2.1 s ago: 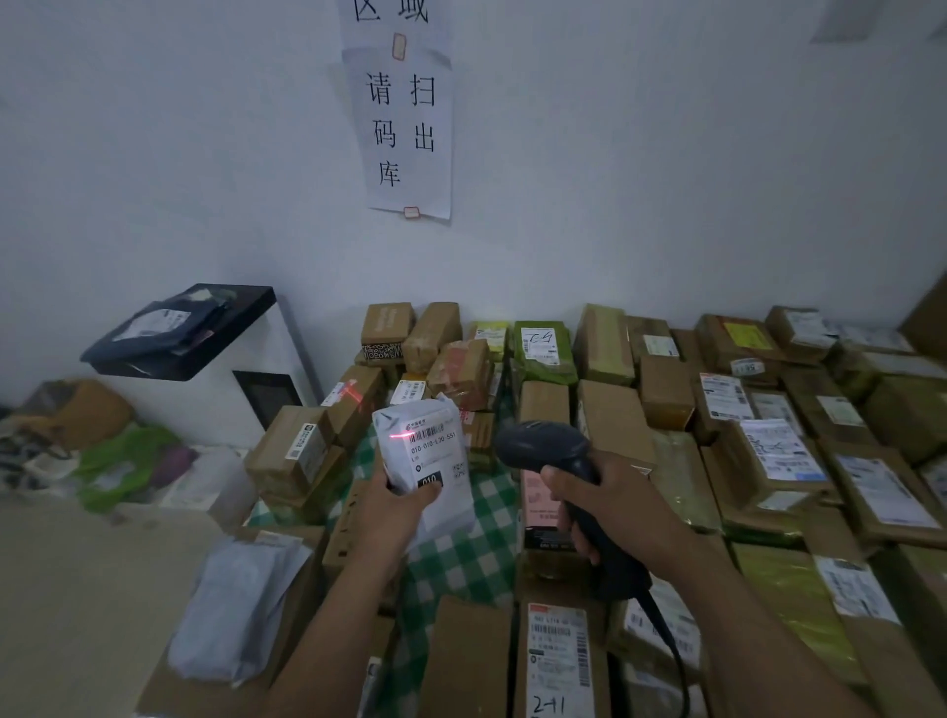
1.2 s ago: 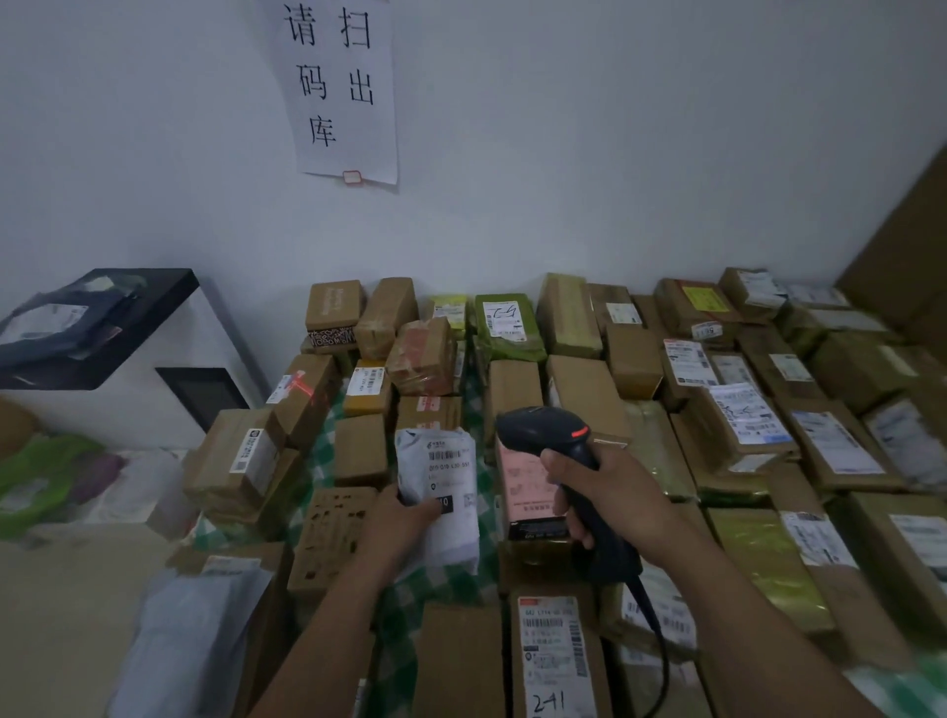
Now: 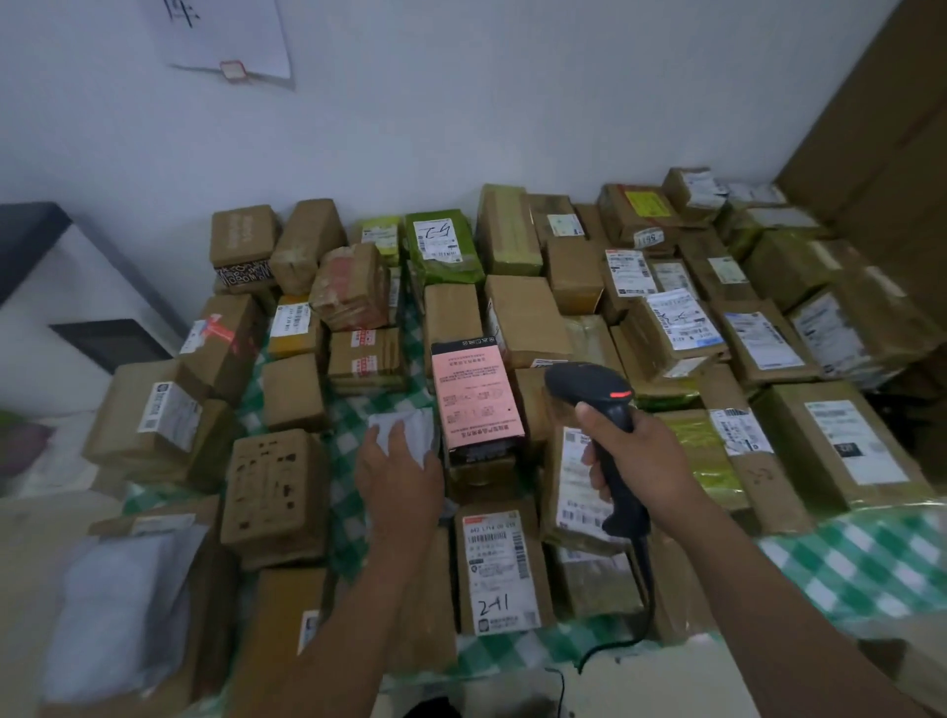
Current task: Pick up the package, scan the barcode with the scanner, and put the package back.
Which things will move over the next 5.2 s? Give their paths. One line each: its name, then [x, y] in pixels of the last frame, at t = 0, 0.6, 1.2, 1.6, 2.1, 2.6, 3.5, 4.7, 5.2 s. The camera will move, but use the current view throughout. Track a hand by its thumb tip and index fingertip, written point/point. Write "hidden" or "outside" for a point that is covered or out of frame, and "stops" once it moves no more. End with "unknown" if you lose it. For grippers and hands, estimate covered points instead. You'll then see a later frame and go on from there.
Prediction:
black barcode scanner: [598, 397] [733, 431] [530, 393] [443, 359] [460, 343] [410, 257] [464, 224] [428, 259] [415, 262]
white plastic mailer: [404, 449] [414, 493] stops
small cardboard box marked 2-3: [584, 486] [587, 475] [384, 439] [366, 425] [402, 450] [392, 453] stops
black package with pink label: [475, 397] [475, 397] [475, 397] [457, 409] [470, 401] [480, 397] stops
cardboard box with red tape: [351, 286] [351, 286] [351, 286] [351, 286] [351, 286] [347, 279] [393, 230] [274, 248] [278, 250]
left hand: [427, 451]/[395, 421] [634, 516]/[562, 442] [418, 453]/[343, 432] [375, 431]/[326, 407] [420, 446]/[360, 415] [373, 300]/[329, 276] [361, 233]/[357, 227] [294, 274]/[245, 255] [297, 280]/[245, 256]
right hand: [577, 407]/[587, 446] [706, 441]/[723, 492] [511, 413]/[530, 449] [426, 375]/[444, 406] [445, 360]/[454, 389] [393, 270]/[409, 295] [464, 224]/[441, 246] [417, 271]/[436, 302] [403, 275]/[423, 306]

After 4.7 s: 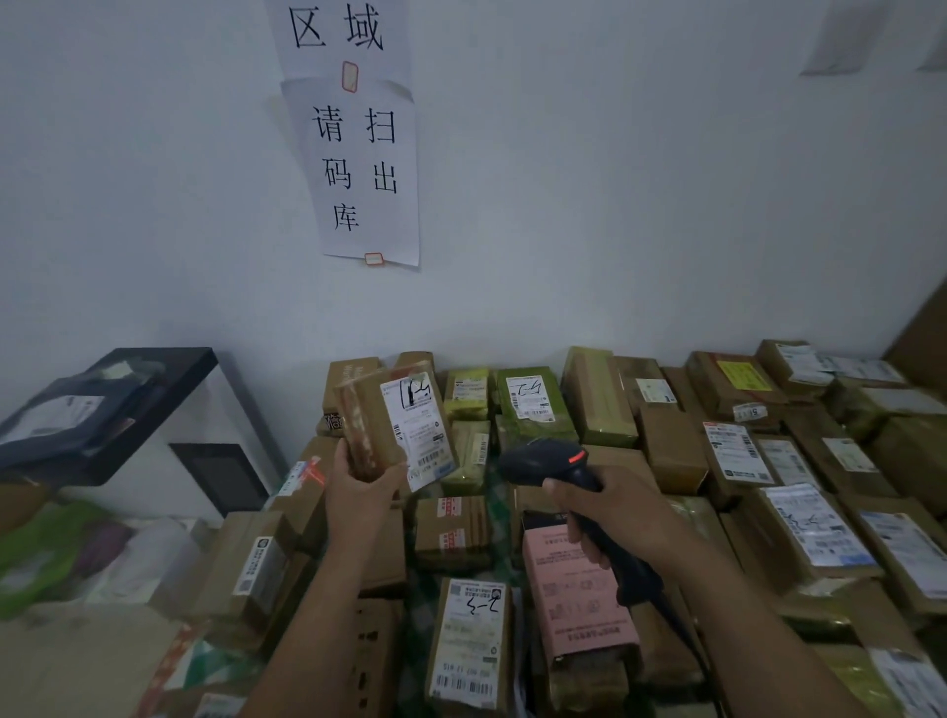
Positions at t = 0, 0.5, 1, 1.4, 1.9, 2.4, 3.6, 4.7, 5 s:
black barcode scanner: [555, 469] [539, 468] [593, 420] [618, 361] [566, 389] [539, 424] [595, 420] [554, 451] [564, 443]
cardboard box with red tape: [397, 426] [399, 427] [472, 429] [548, 389] stops
small box with red-and-white stickers: [451, 530] [451, 530] [451, 530] [451, 530] [451, 530] [462, 519] [512, 456] [435, 473] [450, 489]
left hand: [417, 460]/[372, 433] [415, 462]/[370, 432] [465, 448]/[432, 426] [534, 388]/[514, 387] [506, 419]/[504, 419] [485, 551]/[466, 488] [476, 464]/[452, 428] [438, 489]/[393, 449] [471, 516]/[427, 467]
right hand: [544, 481]/[561, 515] [528, 482]/[543, 513] [577, 433]/[588, 465] [601, 372]/[606, 397] [552, 399]/[564, 421] [524, 437]/[540, 448] [576, 428]/[570, 445] [543, 466]/[559, 503] [554, 453]/[565, 482]

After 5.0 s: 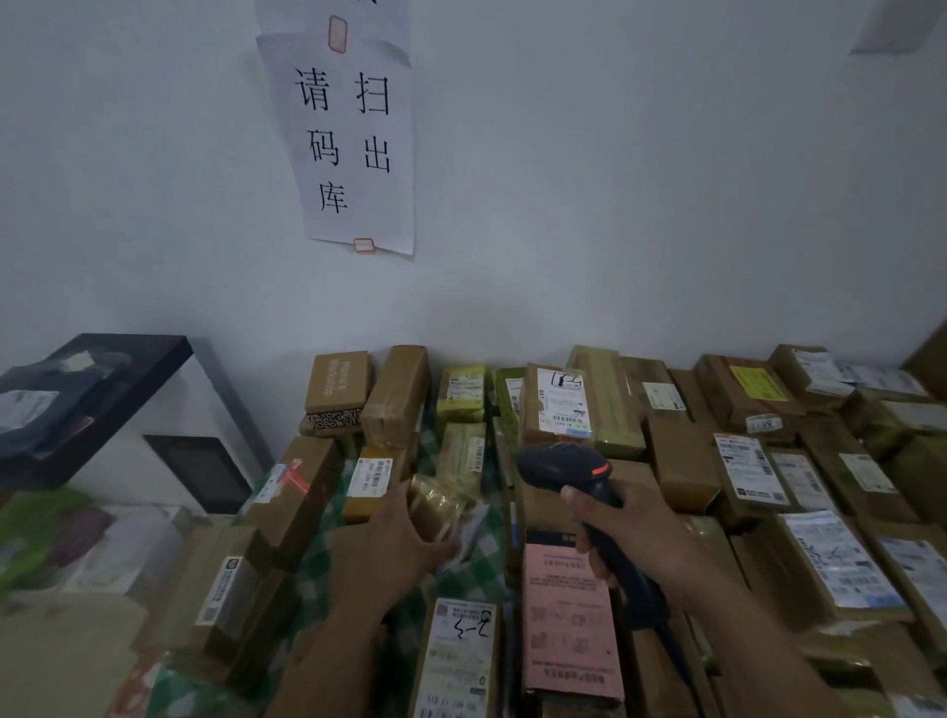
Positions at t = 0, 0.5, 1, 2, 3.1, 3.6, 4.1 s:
black barcode scanner: [573, 475] [553, 475] [576, 450] [633, 403] [554, 434] [561, 428] [577, 417]
cardboard box with red tape: [558, 404] [558, 404] [558, 404] [558, 414] [462, 496] [475, 526] [475, 526]
small box with red-and-white stickers: [441, 514] [464, 535] [471, 529] [472, 519] [472, 519] hidden hidden
small box in pale yellowish tape: [462, 456] [462, 456] [462, 456] [462, 456] [462, 456] [462, 456] [470, 439]
left hand: [464, 543]/[417, 483] [457, 562]/[463, 507] [469, 524]/[462, 482] [558, 435]/[532, 404] [457, 504]/[432, 476] [458, 488]/[443, 474] [497, 463]/[462, 433]
right hand: [562, 488]/[572, 519] [538, 488]/[554, 521] [559, 463]/[572, 493] [624, 398]/[609, 413] [537, 445]/[539, 471] [545, 435]/[553, 463] [560, 427]/[573, 452]

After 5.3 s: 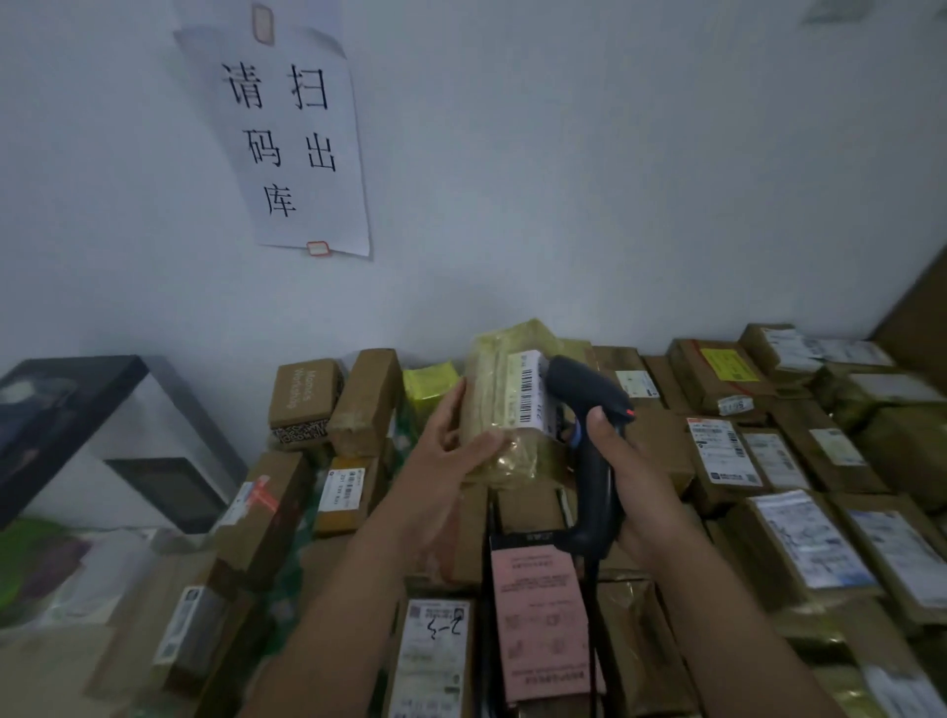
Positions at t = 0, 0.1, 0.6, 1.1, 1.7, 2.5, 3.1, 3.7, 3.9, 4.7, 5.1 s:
black barcode scanner: [592, 407] [597, 414] [571, 430] [539, 465] [527, 394] [506, 389] [517, 399] [525, 390] [522, 389] [650, 404] [680, 453]
small box in pale yellowish tape: [512, 407] [514, 421] [396, 437] [348, 424] [384, 403] [442, 402] [453, 434] stops
box with bright yellow tape: [431, 386] [431, 386] [431, 386] [431, 386] [431, 386] [431, 386] [431, 386] [436, 384] [437, 386] [519, 426] [530, 464]
left hand: [505, 439]/[471, 382] [511, 461]/[480, 399] [390, 455]/[365, 399] [341, 441]/[318, 382] [373, 416]/[352, 371] [439, 422]/[411, 393] [455, 457]/[441, 415] [444, 404]/[417, 358] [445, 401]/[422, 372] [500, 471]/[458, 386] [472, 501]/[454, 424]
right hand: [582, 416]/[557, 422] [581, 422]/[558, 431] [556, 457]/[584, 474] [527, 497]/[561, 512] [518, 417]/[543, 435] [494, 401]/[513, 422] [504, 407]/[518, 430] [512, 397]/[522, 414] [510, 398]/[522, 413] [656, 401]/[612, 410] [683, 460]/[634, 460]

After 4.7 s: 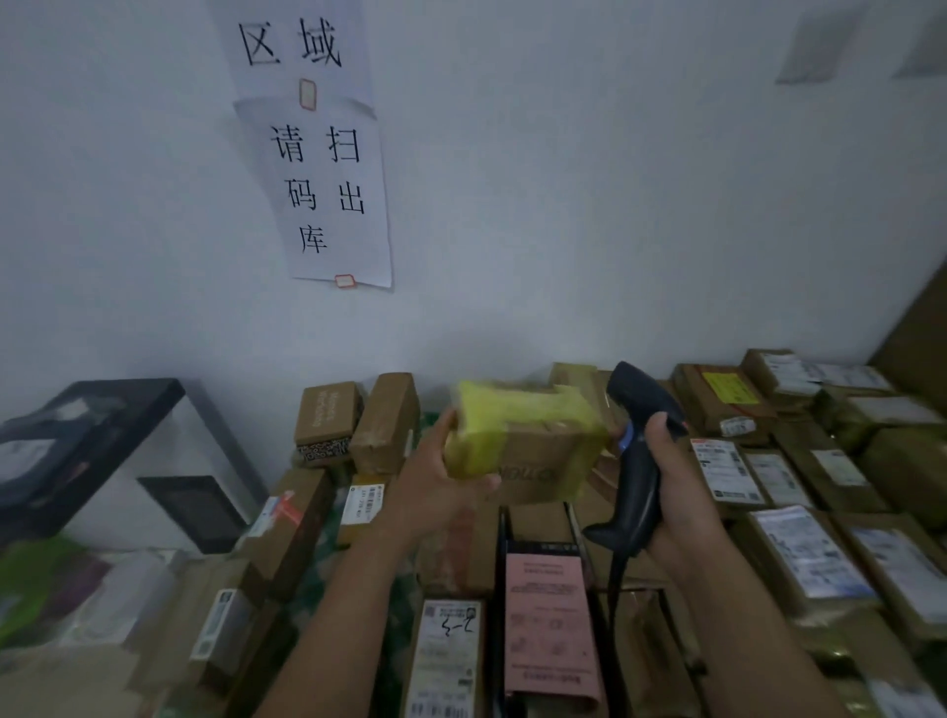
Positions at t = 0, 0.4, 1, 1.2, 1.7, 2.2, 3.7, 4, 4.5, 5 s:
black barcode scanner: [644, 415] [667, 454] [606, 466] [593, 466] [511, 517] [477, 540] [533, 380] [528, 385] [528, 386] [507, 383]
box with bright yellow tape: [528, 438] [538, 468] [483, 474] [478, 472] [388, 502] [376, 508] [460, 415] stops
left hand: [512, 474]/[474, 401] [487, 499]/[471, 432] [432, 503]/[402, 441] [441, 531]/[401, 450] [364, 507]/[333, 448] [350, 507]/[326, 451] [458, 433]/[449, 389] [461, 427]/[450, 377] [445, 433]/[449, 407] [454, 424]/[455, 406]
right hand: [646, 410]/[612, 422] [667, 457]/[629, 463] [603, 480]/[561, 486] [581, 483]/[551, 483] [504, 551]/[519, 544] [473, 581]/[488, 559] [523, 383]/[527, 404] [520, 389]/[522, 405] [520, 391]/[523, 408] [498, 389]/[507, 414]

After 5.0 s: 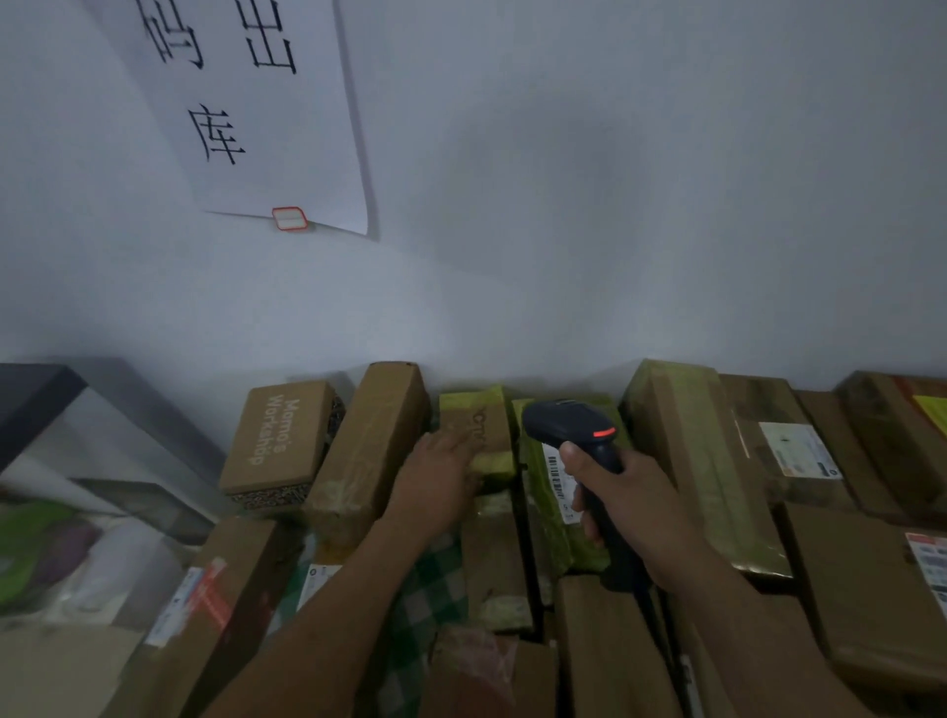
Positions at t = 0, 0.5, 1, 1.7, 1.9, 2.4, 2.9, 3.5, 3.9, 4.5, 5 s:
black barcode scanner: [579, 432] [527, 454] [685, 590] hidden hidden hidden hidden [640, 415] [568, 436] [491, 438] [488, 442]
long cardboard box with clear tape: [368, 449] [370, 440] [366, 633] hidden hidden hidden hidden [418, 527] [469, 479] [442, 491] [442, 491]
long cardboard box with white label: hidden hidden [366, 467] [366, 467] [366, 467] [366, 467] [366, 467] [366, 467] [366, 467] [381, 459] [375, 420]
left hand: [477, 465]/[481, 430] [392, 477]/[360, 434] [370, 653]/[348, 522] outside outside outside outside/[154, 704] [479, 492]/[451, 461] [525, 497]/[477, 444] [412, 516]/[370, 476] [398, 486]/[353, 438]
right hand: [560, 444]/[576, 493] [507, 469]/[524, 503] [636, 658]/[603, 603] unknown

